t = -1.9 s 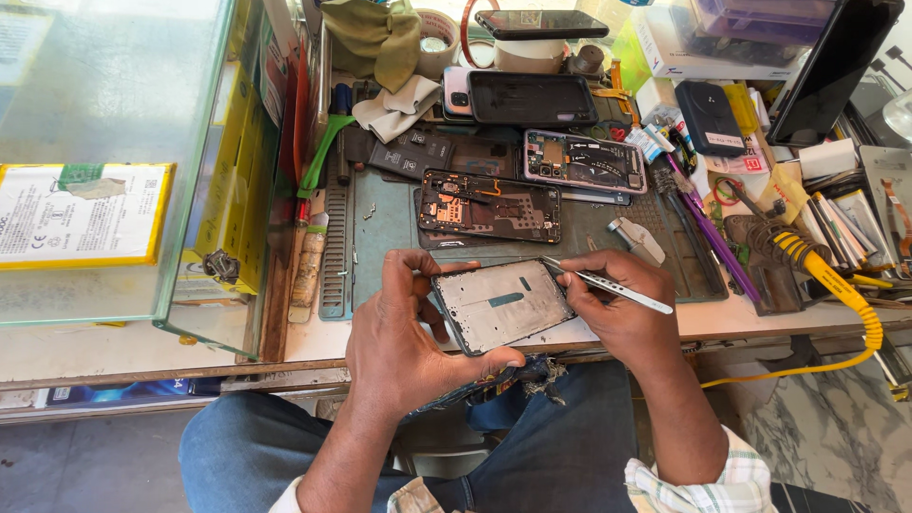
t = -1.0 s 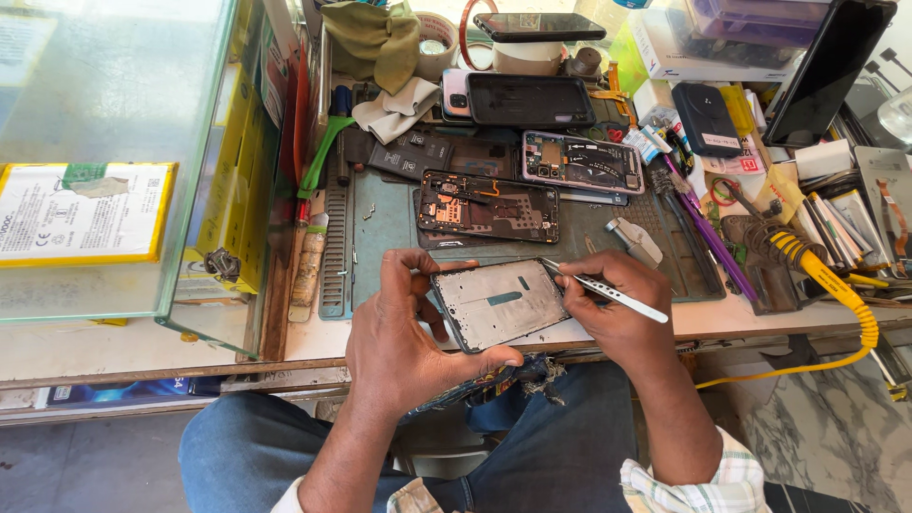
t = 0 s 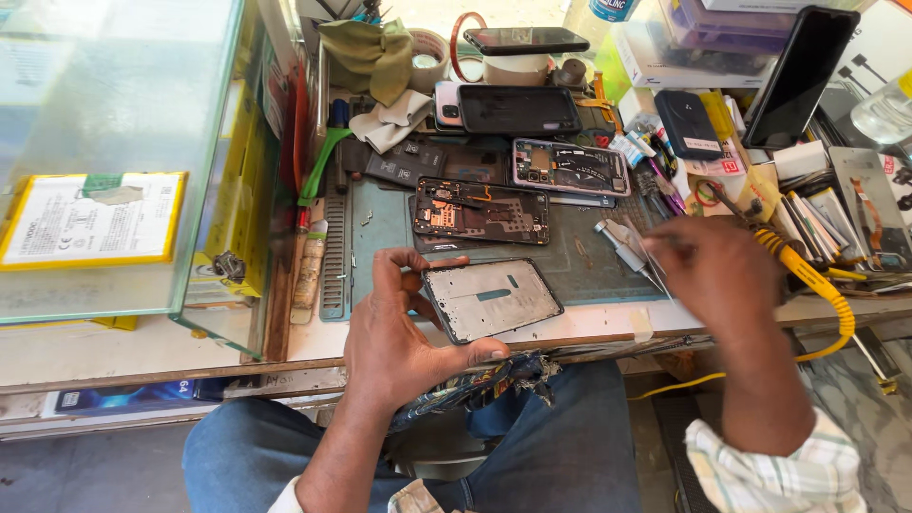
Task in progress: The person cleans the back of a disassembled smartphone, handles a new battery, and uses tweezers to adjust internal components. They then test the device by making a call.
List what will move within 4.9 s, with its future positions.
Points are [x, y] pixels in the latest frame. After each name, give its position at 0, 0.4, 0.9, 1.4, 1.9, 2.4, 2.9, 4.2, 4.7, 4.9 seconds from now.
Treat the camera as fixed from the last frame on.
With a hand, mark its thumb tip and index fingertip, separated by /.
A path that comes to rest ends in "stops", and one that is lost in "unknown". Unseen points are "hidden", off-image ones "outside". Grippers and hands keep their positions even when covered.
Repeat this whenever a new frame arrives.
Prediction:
small thin metal blade: [581, 249] [578, 246] [572, 259] [565, 274] [541, 248] [537, 238] [529, 257] stops
left hand: [507, 347]/[420, 264] [505, 350]/[418, 262] [501, 362]/[432, 266] [499, 375]/[443, 268] [501, 347]/[439, 268] [493, 340]/[433, 255] [492, 336]/[435, 257] [498, 341]/[436, 258] stops
right hand: [636, 249]/[649, 247] [574, 251]/[580, 244] [581, 236]/[587, 231] [563, 273]/[560, 259] [549, 258]/[542, 241] [542, 252]/[532, 219] [539, 252]/[532, 238] [529, 256]/[526, 242] stops

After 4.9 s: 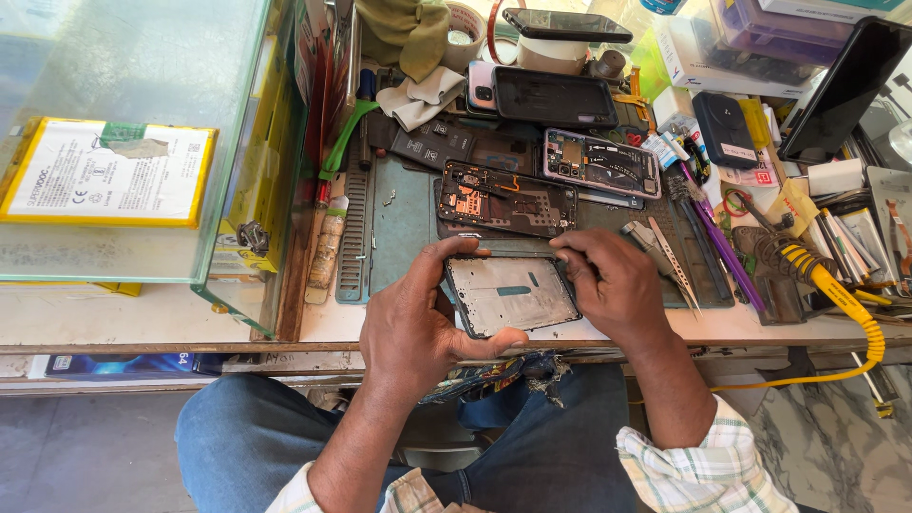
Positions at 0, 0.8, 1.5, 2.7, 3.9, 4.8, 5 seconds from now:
phone display frame with silver backing: [512, 295] [513, 294] [511, 295] [510, 295] [558, 392] [554, 352] [535, 329]
small thin metal blade: [556, 255] [556, 254] [555, 252] [560, 256] hidden [668, 295] [657, 288]
left hand: [530, 342]/[471, 246] [530, 343]/[469, 244] [528, 343]/[468, 245] [526, 344]/[463, 240] outside/[476, 361] [536, 425]/[521, 297] [509, 379]/[512, 278]
right hand: [565, 253]/[560, 239] [565, 253]/[560, 242] [567, 253]/[560, 242] [571, 252]/[565, 244] [632, 334]/[627, 321] [663, 306]/[665, 274] [640, 302]/[650, 270]

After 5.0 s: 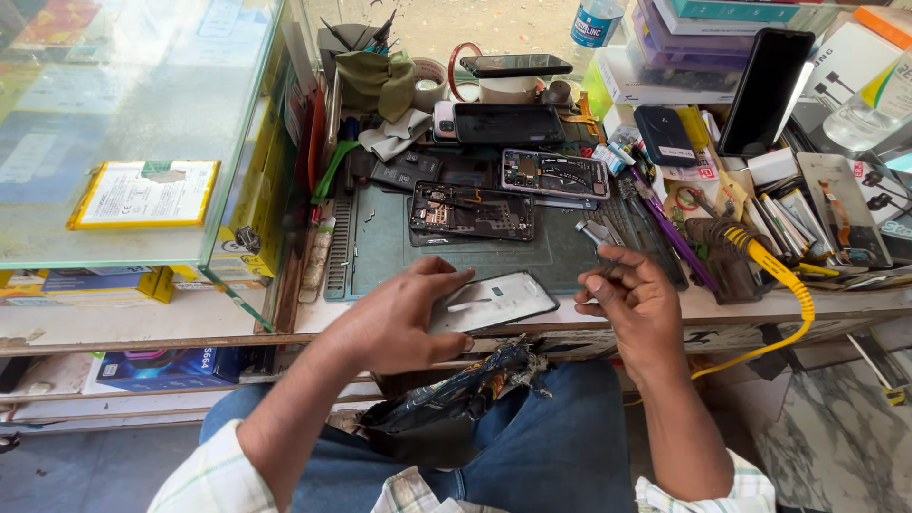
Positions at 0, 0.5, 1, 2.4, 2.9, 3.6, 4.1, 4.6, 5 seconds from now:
phone display frame with silver backing: [487, 304] [479, 289] [476, 281] [470, 279] [470, 279] stops
small thin metal blade: [604, 268] [585, 252] [542, 258] [535, 273] [538, 275] [531, 273] stops
left hand: [465, 345]/[468, 264] [461, 314]/[463, 253] [459, 309]/[454, 271] [460, 303]/[452, 278] stops
right hand: [590, 281]/[599, 253] [586, 257]/[586, 228] [544, 264]/[540, 252] [546, 272]/[535, 264] [553, 269]/[541, 263] [542, 274]/[540, 263] [539, 267]/[540, 262] [534, 272]/[537, 267] [532, 272]/[537, 266]

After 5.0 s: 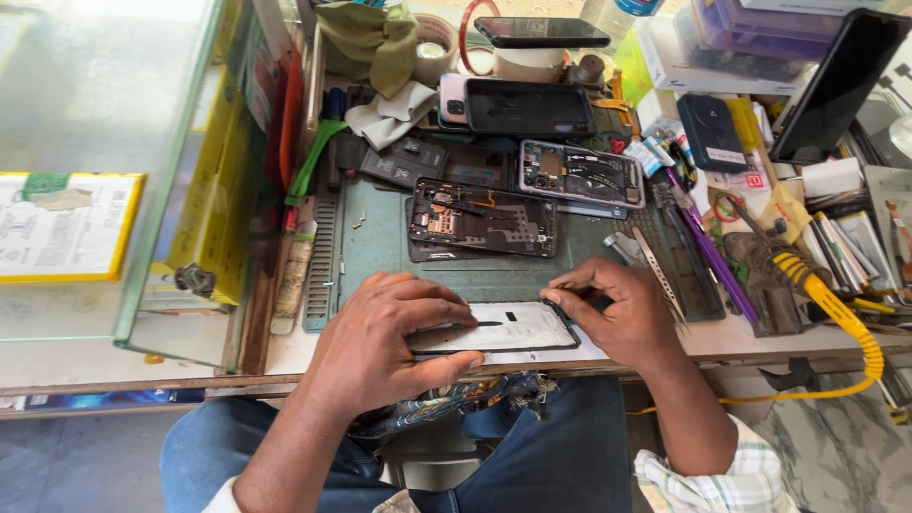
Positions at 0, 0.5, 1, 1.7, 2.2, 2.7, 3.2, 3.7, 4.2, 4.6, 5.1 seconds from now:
right hand: [553, 298]/[558, 291] [554, 295]/[559, 289] [552, 295]/[554, 287] [552, 296]/[555, 286] [552, 293]/[552, 283] [551, 295]/[550, 287] [552, 295]/[550, 287] [553, 295]/[550, 287] [552, 298]/[552, 288] [560, 309]/[565, 300] [563, 307]/[571, 304]

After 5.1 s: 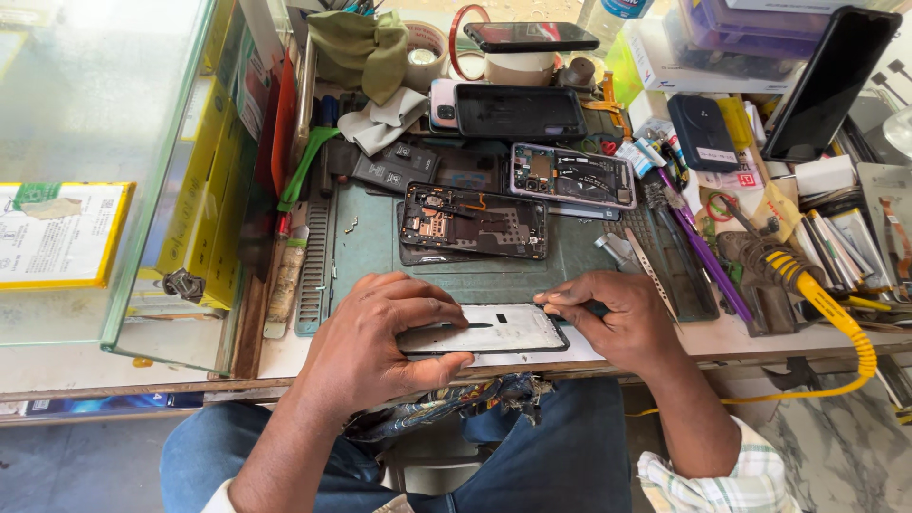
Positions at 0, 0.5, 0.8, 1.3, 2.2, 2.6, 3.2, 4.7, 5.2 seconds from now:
right hand: [556, 308]/[564, 304] [554, 307]/[561, 302] [545, 300]/[553, 291] [550, 299]/[553, 290] [545, 303]/[554, 294] [544, 303]/[552, 297] [543, 302]/[552, 296] [538, 300]/[545, 293] [534, 301]/[543, 292]

